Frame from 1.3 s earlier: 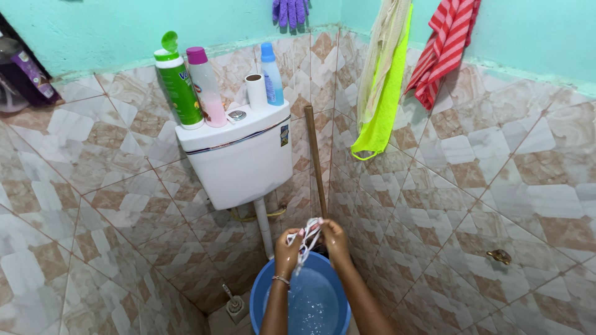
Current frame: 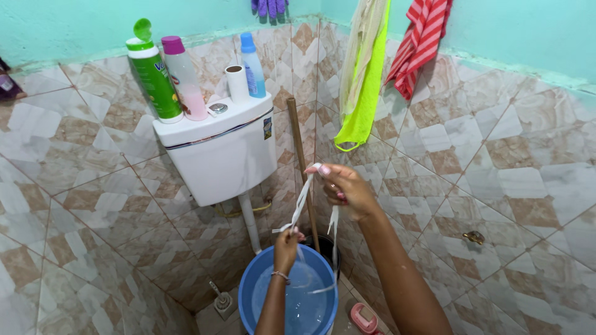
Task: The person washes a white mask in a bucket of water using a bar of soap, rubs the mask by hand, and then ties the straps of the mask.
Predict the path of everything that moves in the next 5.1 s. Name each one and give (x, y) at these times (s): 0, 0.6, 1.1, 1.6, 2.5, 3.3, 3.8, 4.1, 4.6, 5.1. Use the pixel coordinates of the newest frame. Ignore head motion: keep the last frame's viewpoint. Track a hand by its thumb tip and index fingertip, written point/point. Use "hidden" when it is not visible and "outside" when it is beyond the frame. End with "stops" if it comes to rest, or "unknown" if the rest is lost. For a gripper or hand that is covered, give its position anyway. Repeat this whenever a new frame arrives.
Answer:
white laces (mask straps): (307, 186) (321, 214) (326, 218) (341, 219) (335, 219) (384, 212) (423, 204) (435, 212) (426, 222) (431, 226)
left hand: (297, 230)/(301, 234) (257, 232)/(270, 227) (329, 221)/(322, 213) (313, 215)/(316, 223) (330, 232)/(328, 235) (386, 191)/(388, 199) (407, 191)/(405, 206) (399, 180)/(400, 194) (418, 212)/(412, 222) (419, 202)/(412, 214)
right hand: (325, 170)/(309, 174) (342, 189)/(331, 191) (333, 195)/(324, 200) (357, 193)/(348, 200) (355, 198)/(350, 203) (402, 201)/(397, 199) (446, 208)/(438, 206) (496, 229)/(480, 230) (441, 212)/(427, 216) (472, 225)/(457, 229)

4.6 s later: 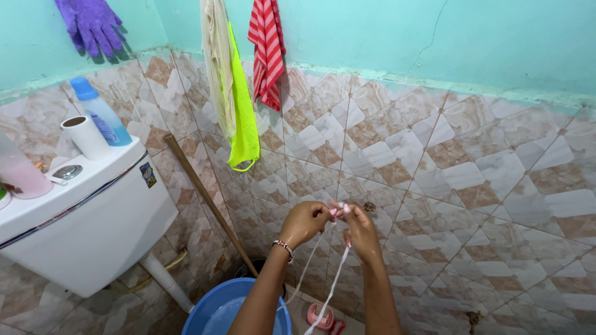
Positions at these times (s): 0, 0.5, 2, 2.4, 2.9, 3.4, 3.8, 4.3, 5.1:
white laces (mask straps): (341, 219) (346, 221) (360, 219) (336, 225) (353, 213) (331, 269) (325, 259) (329, 265) (311, 270)
left hand: (332, 213)/(331, 223) (330, 204)/(328, 216) (243, 213)/(238, 228) (160, 210)/(163, 215) (217, 198)/(219, 192) (316, 219)/(322, 220) (318, 227)/(324, 221) (324, 232)/(326, 227) (309, 233)/(314, 225)
right hand: (349, 206)/(340, 213) (375, 208)/(366, 215) (392, 217)/(384, 226) (364, 220)/(362, 231) (406, 199)/(400, 203) (342, 210)/(332, 222) (333, 217)/(325, 221) (339, 217)/(342, 212) (313, 226)/(316, 215)

